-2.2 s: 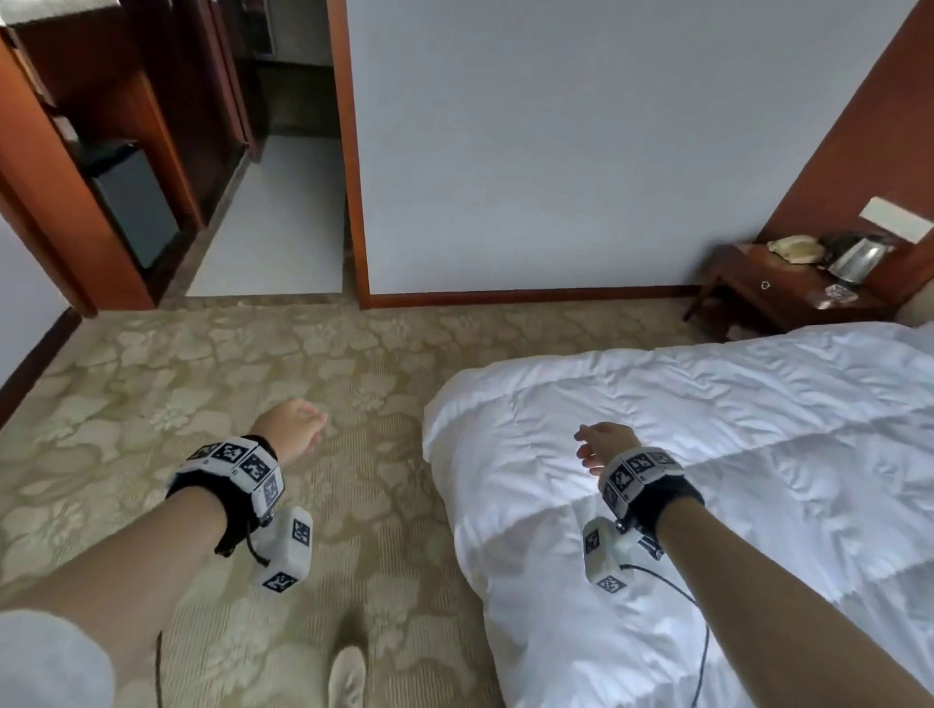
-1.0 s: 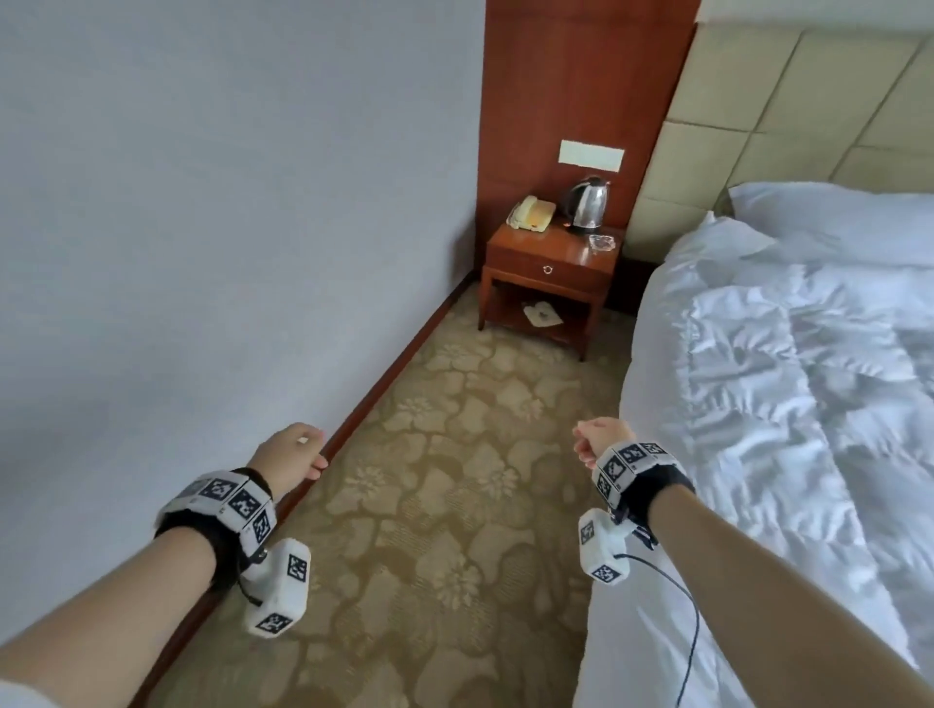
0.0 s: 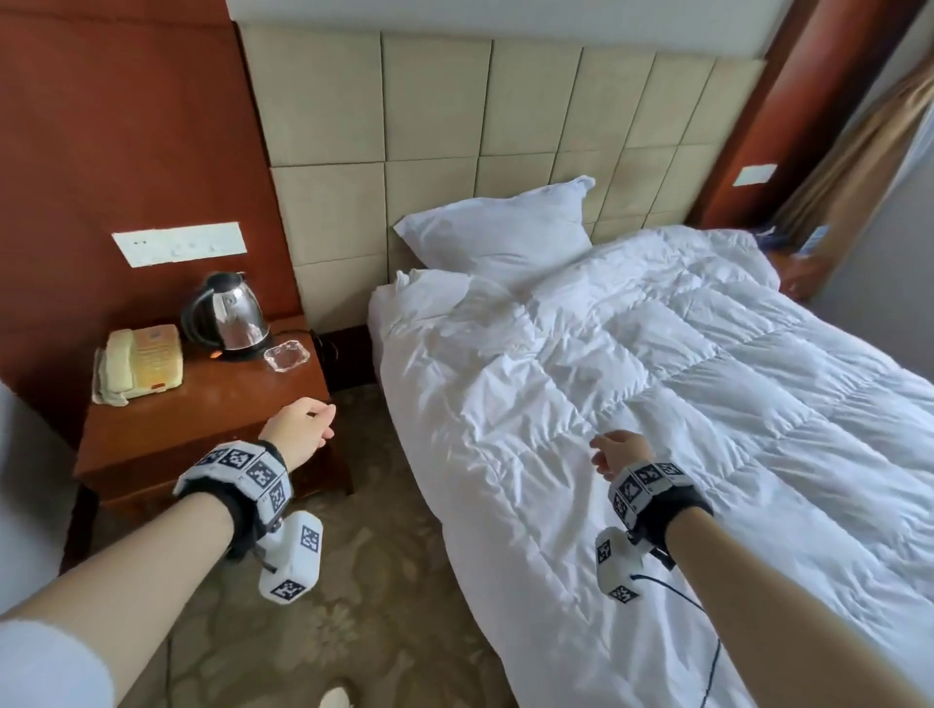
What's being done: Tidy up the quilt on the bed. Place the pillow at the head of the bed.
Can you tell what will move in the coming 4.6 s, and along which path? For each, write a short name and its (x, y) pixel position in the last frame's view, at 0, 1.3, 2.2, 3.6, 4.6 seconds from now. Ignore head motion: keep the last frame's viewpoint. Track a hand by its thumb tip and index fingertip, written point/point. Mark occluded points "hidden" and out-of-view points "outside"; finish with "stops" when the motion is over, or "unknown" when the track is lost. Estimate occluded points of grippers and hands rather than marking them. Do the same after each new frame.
white quilt: (686, 416) (600, 312) (465, 262) (600, 328) (605, 375)
left hand: (331, 406)/(333, 417) (432, 291)/(428, 288) (317, 201)/(322, 199) (496, 205)/(490, 201) (476, 197)/(484, 183)
right hand: (595, 444)/(590, 451) (528, 317)/(521, 313) (425, 205)/(424, 208) (431, 295)/(451, 297) (421, 352)/(467, 360)

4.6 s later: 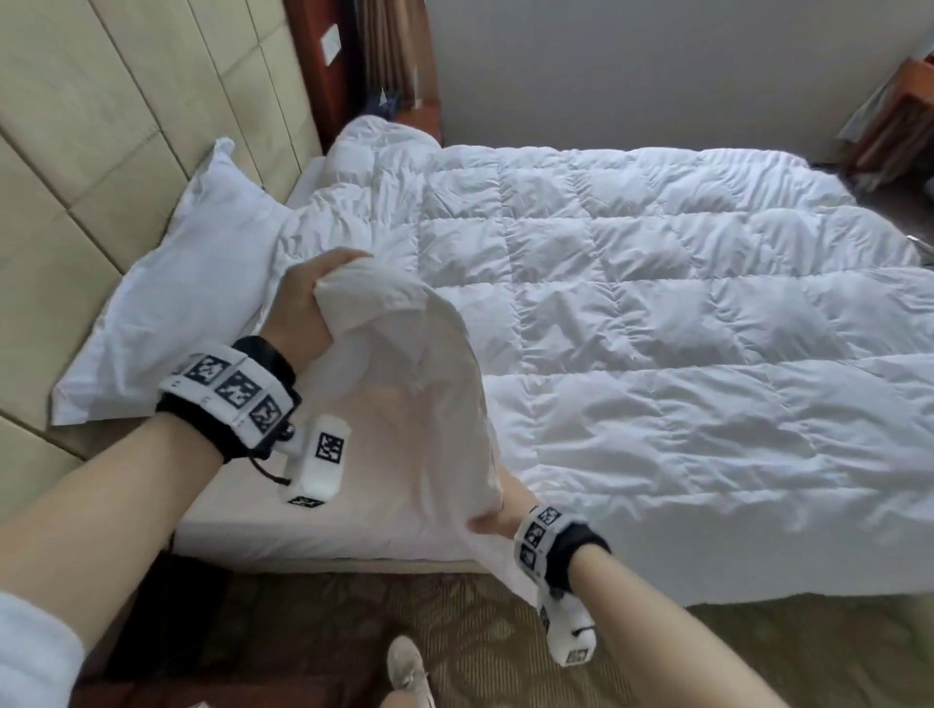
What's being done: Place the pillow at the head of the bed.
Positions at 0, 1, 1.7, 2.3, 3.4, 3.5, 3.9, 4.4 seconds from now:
white quilt: (613, 343) (497, 227) (448, 215) (459, 194) (472, 170) (465, 163) (607, 275) (607, 275)
left hand: (359, 297)/(383, 269) (267, 143)/(249, 155) (327, 320)/(312, 327) (267, 244)/(261, 232) (320, 181)/(315, 184) (321, 158)/(309, 162) (344, 214)/(322, 198) (401, 196)/(393, 194)
right hand: (453, 525)/(473, 463) (492, 136)/(504, 134) (362, 299)/(374, 282) (404, 250)/(415, 248) (521, 165)/(520, 169) (522, 132)/(523, 133) (469, 199)/(480, 192) (497, 191)/(505, 193)

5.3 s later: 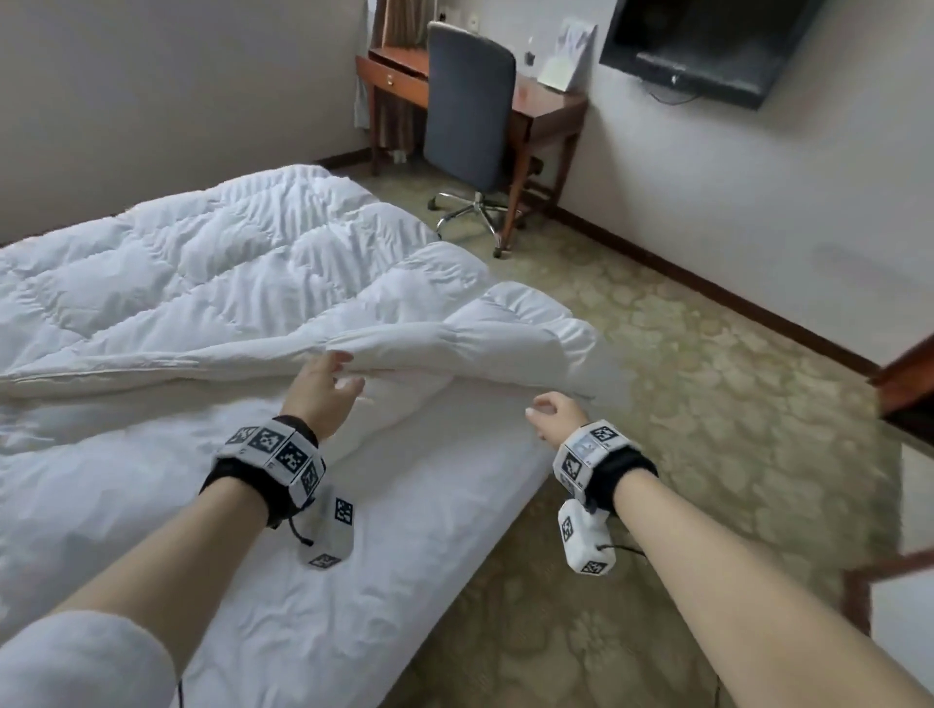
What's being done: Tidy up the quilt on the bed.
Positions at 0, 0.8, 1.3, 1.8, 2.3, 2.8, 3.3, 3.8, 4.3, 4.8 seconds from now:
white quilt: (233, 314) (468, 308) (504, 228) (493, 168) (433, 117) (355, 179) (335, 214) (318, 177) (168, 375) (168, 375)
left hand: (360, 381)/(351, 360) (494, 353)/(482, 355) (511, 290)/(502, 295) (486, 192)/(471, 198) (413, 106)/(416, 100) (418, 223)/(415, 240) (442, 250)/(452, 263) (402, 210)/(409, 224) (380, 165)/(380, 178) (278, 89)/(272, 98)
right hand: (522, 412)/(529, 406) (601, 365)/(611, 391) (610, 248)/(607, 259) (569, 173)/(562, 181) (466, 129)/(463, 135) (385, 162)/(386, 169) (361, 204)/(338, 203) (328, 161)/(325, 169) (329, 135)/(330, 146) (251, 53)/(260, 54)

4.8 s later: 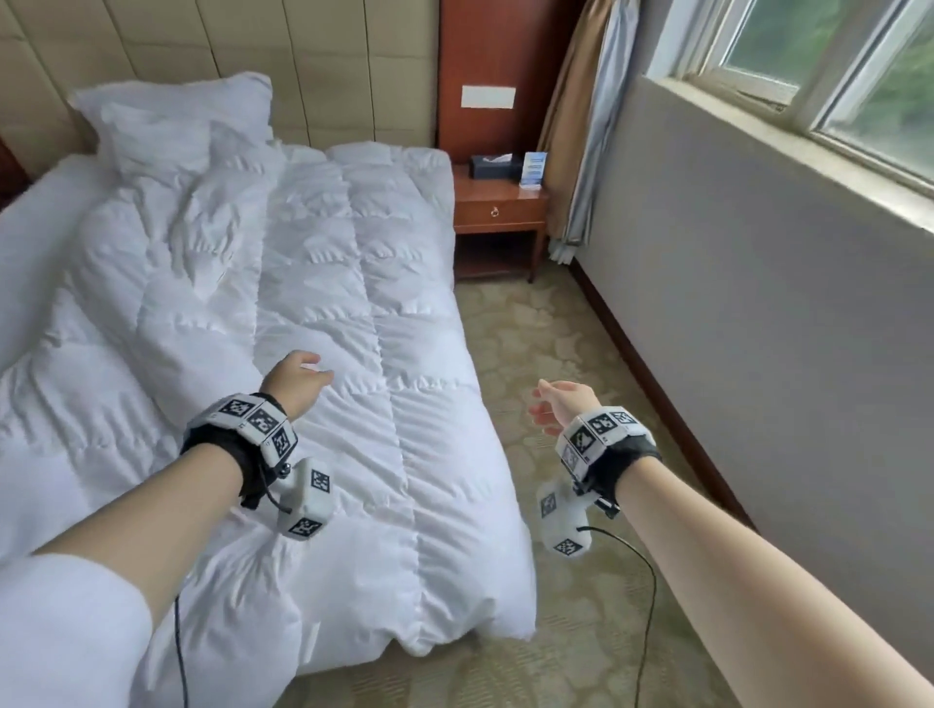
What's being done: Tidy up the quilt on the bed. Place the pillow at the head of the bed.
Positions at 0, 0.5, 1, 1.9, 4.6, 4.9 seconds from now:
left hand: (330, 373)/(318, 362) (453, 293)/(438, 291) (449, 186)/(433, 191) (322, 154)/(314, 163) unknown
right hand: (539, 382)/(531, 396) (633, 266)/(629, 276) (576, 159)/(574, 167) (380, 103)/(383, 111) (327, 111)/(327, 121) (332, 109)/(331, 117)

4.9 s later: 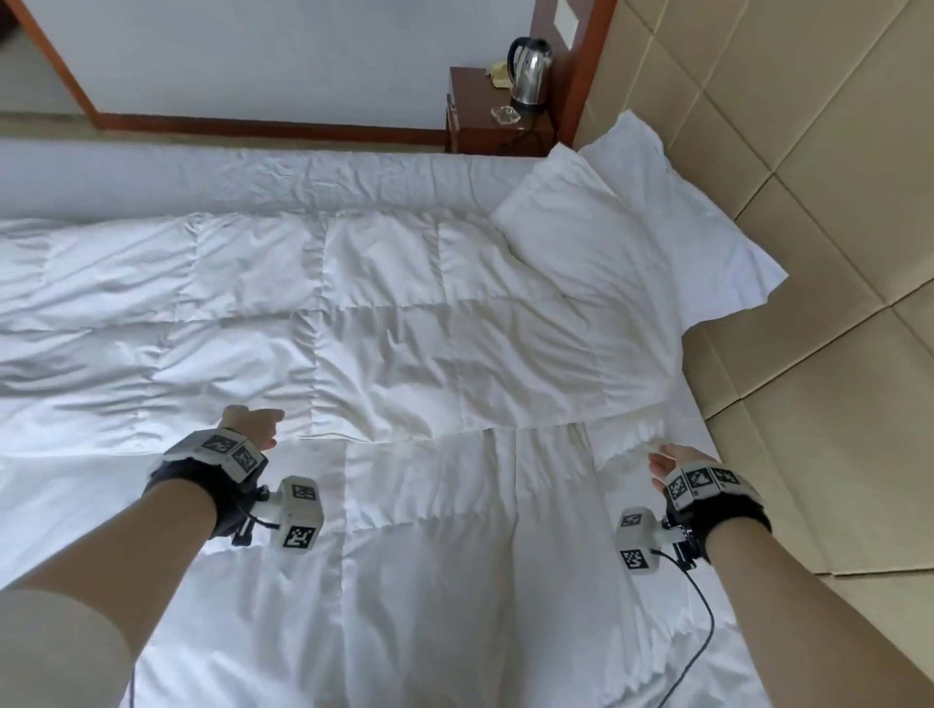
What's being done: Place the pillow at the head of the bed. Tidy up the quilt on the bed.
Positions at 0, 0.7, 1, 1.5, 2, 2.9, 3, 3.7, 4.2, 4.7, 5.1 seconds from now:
white quilt: (350, 423) (350, 423) (350, 423) (350, 423) (350, 423) (30, 422) (31, 445) outside outside stops
left hand: (280, 410)/(275, 415) outside outside unknown
right hand: (663, 450)/(648, 449) outside outside outside outside outside outside outside outside outside outside

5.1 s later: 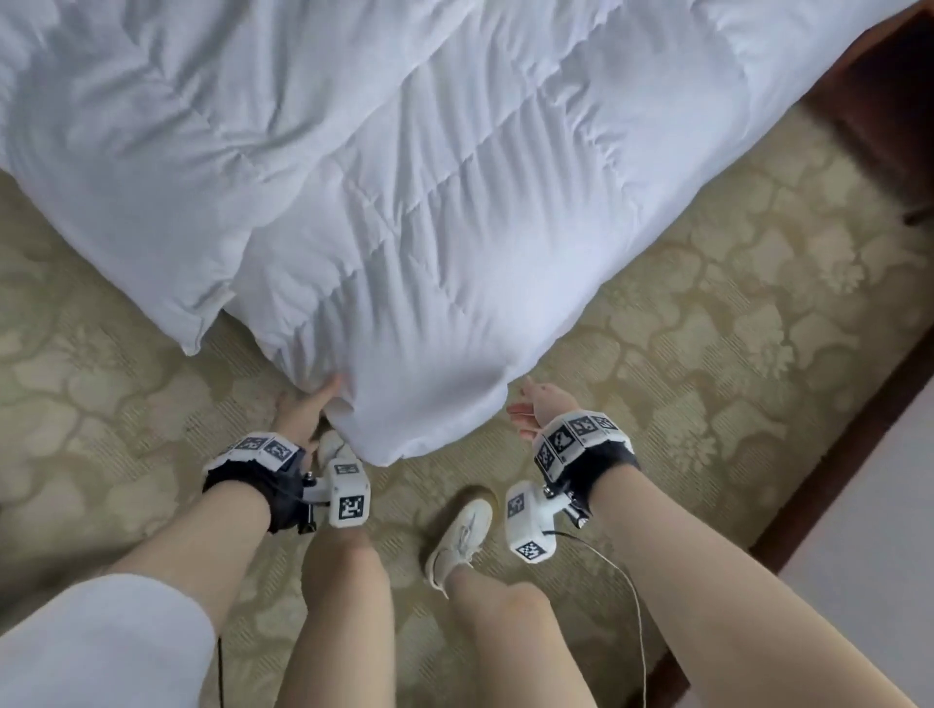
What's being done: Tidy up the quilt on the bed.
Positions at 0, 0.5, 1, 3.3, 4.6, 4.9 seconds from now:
white quilt: (409, 131) outside outside outside outside outside
left hand: (344, 373)/(335, 395) (370, 296)/(390, 308) (340, 193)/(386, 185) outside outside outside
right hand: (523, 382)/(519, 391) (409, 429)/(482, 389) (480, 280)/(482, 274) outside outside/(12, 122) outside

